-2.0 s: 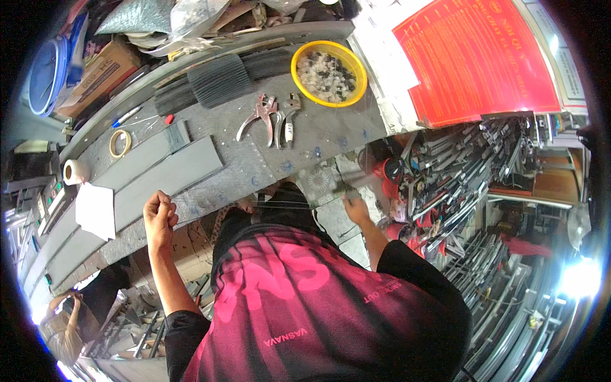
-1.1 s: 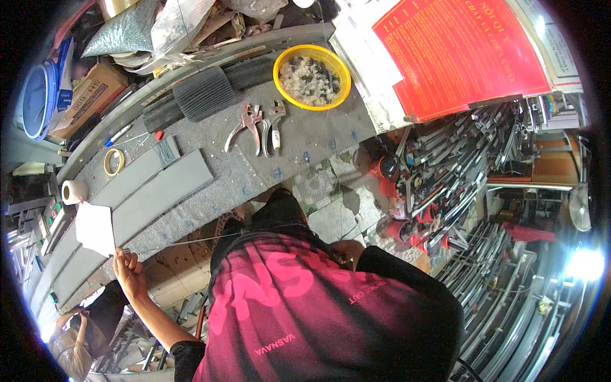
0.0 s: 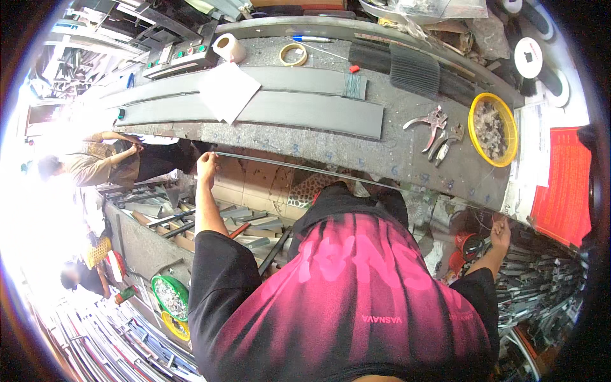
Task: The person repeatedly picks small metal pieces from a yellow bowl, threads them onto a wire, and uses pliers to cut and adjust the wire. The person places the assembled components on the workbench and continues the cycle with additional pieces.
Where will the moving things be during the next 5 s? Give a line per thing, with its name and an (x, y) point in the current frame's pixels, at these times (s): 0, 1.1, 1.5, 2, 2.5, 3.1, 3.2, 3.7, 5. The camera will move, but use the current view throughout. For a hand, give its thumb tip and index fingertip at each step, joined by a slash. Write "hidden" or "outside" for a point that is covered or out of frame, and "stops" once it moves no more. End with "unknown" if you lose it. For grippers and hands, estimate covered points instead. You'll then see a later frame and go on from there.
thin grey cord: (339, 176) (351, 172) (362, 176) (480, 216) (415, 177) (395, 174) (395, 175) (388, 189) (315, 177)
left hand: (214, 151)/(217, 155) (211, 141)/(214, 145) (210, 146)/(212, 146) (228, 162)/(223, 164) (412, 186)/(416, 175) (386, 172)/(378, 182) (375, 173)/(365, 180) (353, 174)/(344, 175) (221, 154)/(219, 157)
right hand: (507, 218)/(504, 218) (505, 216)/(503, 219) (502, 217)/(500, 218) (500, 218)/(497, 223) (420, 179)/(424, 180) (408, 177)/(415, 177) (421, 182)/(427, 182) (418, 209)/(423, 213) (409, 201)/(416, 209)

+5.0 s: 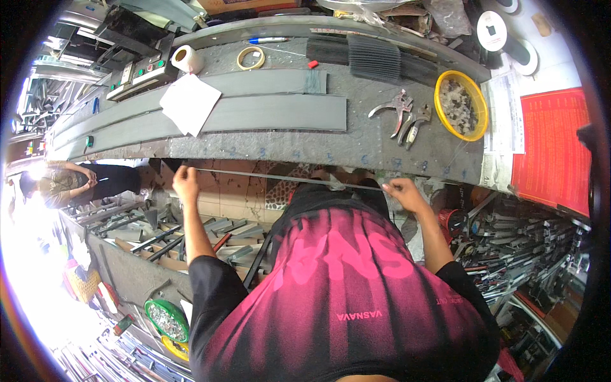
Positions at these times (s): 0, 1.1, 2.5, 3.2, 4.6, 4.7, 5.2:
thin grey cord: (286, 178) (268, 170) (253, 163) (251, 162) (261, 167) (265, 173) (327, 167)
left hand: (191, 168)/(189, 172) (177, 159)/(174, 158) (179, 165)/(175, 162) (177, 159)/(175, 159) (183, 171)/(182, 176) (191, 177)/(189, 180) (322, 174)/(323, 159)
right hand: (384, 187)/(393, 195) (359, 186)/(363, 182) (329, 163)/(330, 166) (335, 168)/(341, 169) (337, 167)/(341, 166) (339, 170)/(342, 168) (332, 176)/(334, 170)

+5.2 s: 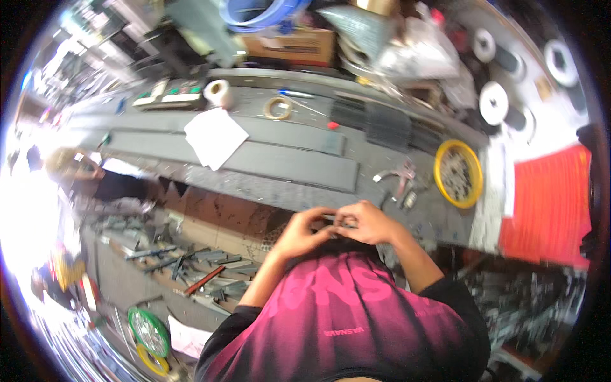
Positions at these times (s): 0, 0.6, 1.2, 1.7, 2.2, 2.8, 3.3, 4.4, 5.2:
thin grey cord: (334, 223) (361, 228) (370, 240) (375, 245) (382, 238) (382, 239) (381, 237) (373, 241) (351, 218)
left hand: (328, 228)/(330, 214) (362, 234)/(360, 229) (363, 242)/(363, 241) (367, 250)/(367, 249) (374, 237)/(373, 237) (373, 237)/(373, 237) (373, 236)/(373, 236) (367, 237)/(367, 239) (335, 213)/(335, 215)
right hand: (338, 231)/(340, 226) (367, 230)/(368, 225) (346, 210)/(341, 189) (332, 195)/(334, 175) (339, 203)/(337, 177) (340, 200)/(335, 175) (341, 198)/(334, 175) (364, 197)/(364, 182) (474, 180)/(485, 178)

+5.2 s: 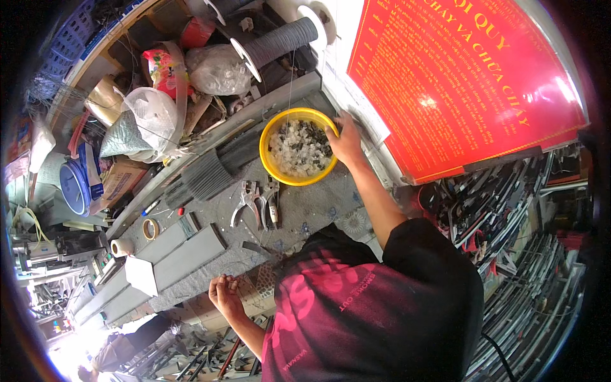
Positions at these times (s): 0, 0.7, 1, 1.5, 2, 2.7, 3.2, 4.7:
thin grey cord: (239, 270) (245, 276) (236, 286) (232, 272) (220, 274) (218, 235) (234, 258) (233, 257)
black-handled scissors: hidden hidden hidden (352, 151) (378, 190) (267, 249) (248, 262) (240, 262)
left hand: (221, 278)/(223, 279) (221, 282)/(224, 283) (209, 290)/(211, 291) (215, 279)/(218, 280) (182, 272)/(186, 266) (207, 240)/(212, 239) (228, 260)/(233, 261) (229, 255)/(232, 252)
right hand: (330, 128)/(342, 112) (333, 133)/(330, 124) (343, 137)/(343, 131) (351, 159)/(360, 149) (381, 194)/(386, 193) (298, 258)/(295, 250) (272, 266)/(276, 259) (262, 276)/(267, 247)

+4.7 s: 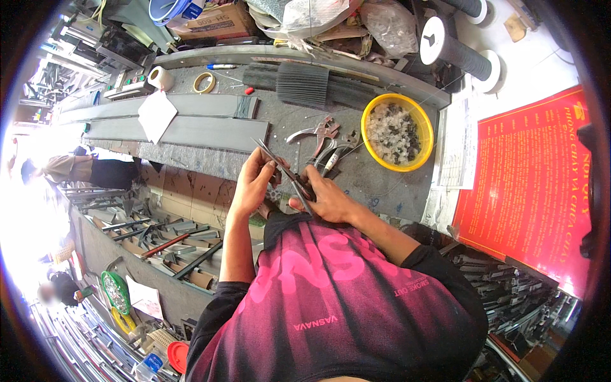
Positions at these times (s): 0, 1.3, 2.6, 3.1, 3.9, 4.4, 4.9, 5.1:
thin grey cord: (275, 166) (272, 158) (263, 157) (256, 163) (268, 159) (271, 159) (269, 178) (274, 179)
black-handled scissors: (289, 176) (294, 177) (307, 131) (289, 112) (299, 112) stops
left hand: (273, 161)/(278, 161) (276, 158)/(274, 163) (260, 157)/(254, 164) (251, 165)/(247, 172) (258, 161)/(260, 164) (260, 162)/(262, 167) (248, 153)/(249, 159) (254, 150)/(255, 155)
right hand: (289, 204)/(309, 183) (300, 193)/(305, 190) (302, 151)/(314, 149) (282, 131)/(284, 123) (274, 162)/(275, 158) (281, 157)/(283, 152) (441, 86)/(479, 96) (442, 81)/(470, 93)

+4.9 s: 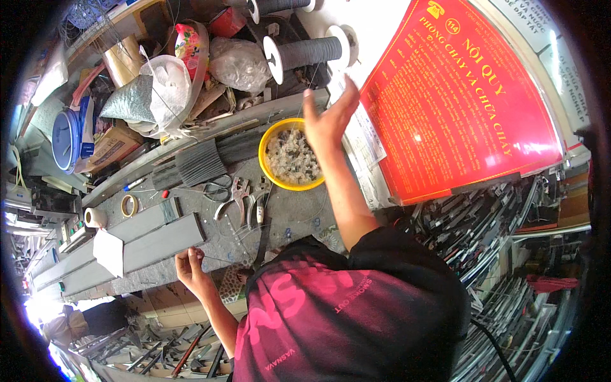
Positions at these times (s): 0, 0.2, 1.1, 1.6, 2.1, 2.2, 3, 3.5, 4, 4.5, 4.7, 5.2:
thin grey cord: (218, 259) (222, 258) (256, 210) (200, 261) (218, 254) (216, 262) (231, 228) (224, 214) (240, 225) (237, 255) (233, 238) (243, 260)
left hand: (190, 250)/(194, 253) (192, 244)/(196, 248) (249, 256)/(249, 256) (178, 281)/(180, 284) (211, 268)/(215, 272) (214, 269)/(217, 272) (205, 276)/(209, 277) (197, 284)/(199, 281) (224, 262)/(227, 259) (217, 253)/(218, 247) (220, 254)/(222, 248) (215, 256)/(216, 249)
right hand: (300, 95)/(338, 78) (303, 87)/(335, 77) (342, 75)/(334, 124) (355, 125)/(350, 136) (249, 242)/(236, 227) (227, 260)/(217, 250) (253, 167)/(256, 165) (264, 148)/(268, 146) (251, 208)/(253, 204) (252, 254)/(255, 250) (247, 241)/(252, 238) (261, 257)/(266, 253)

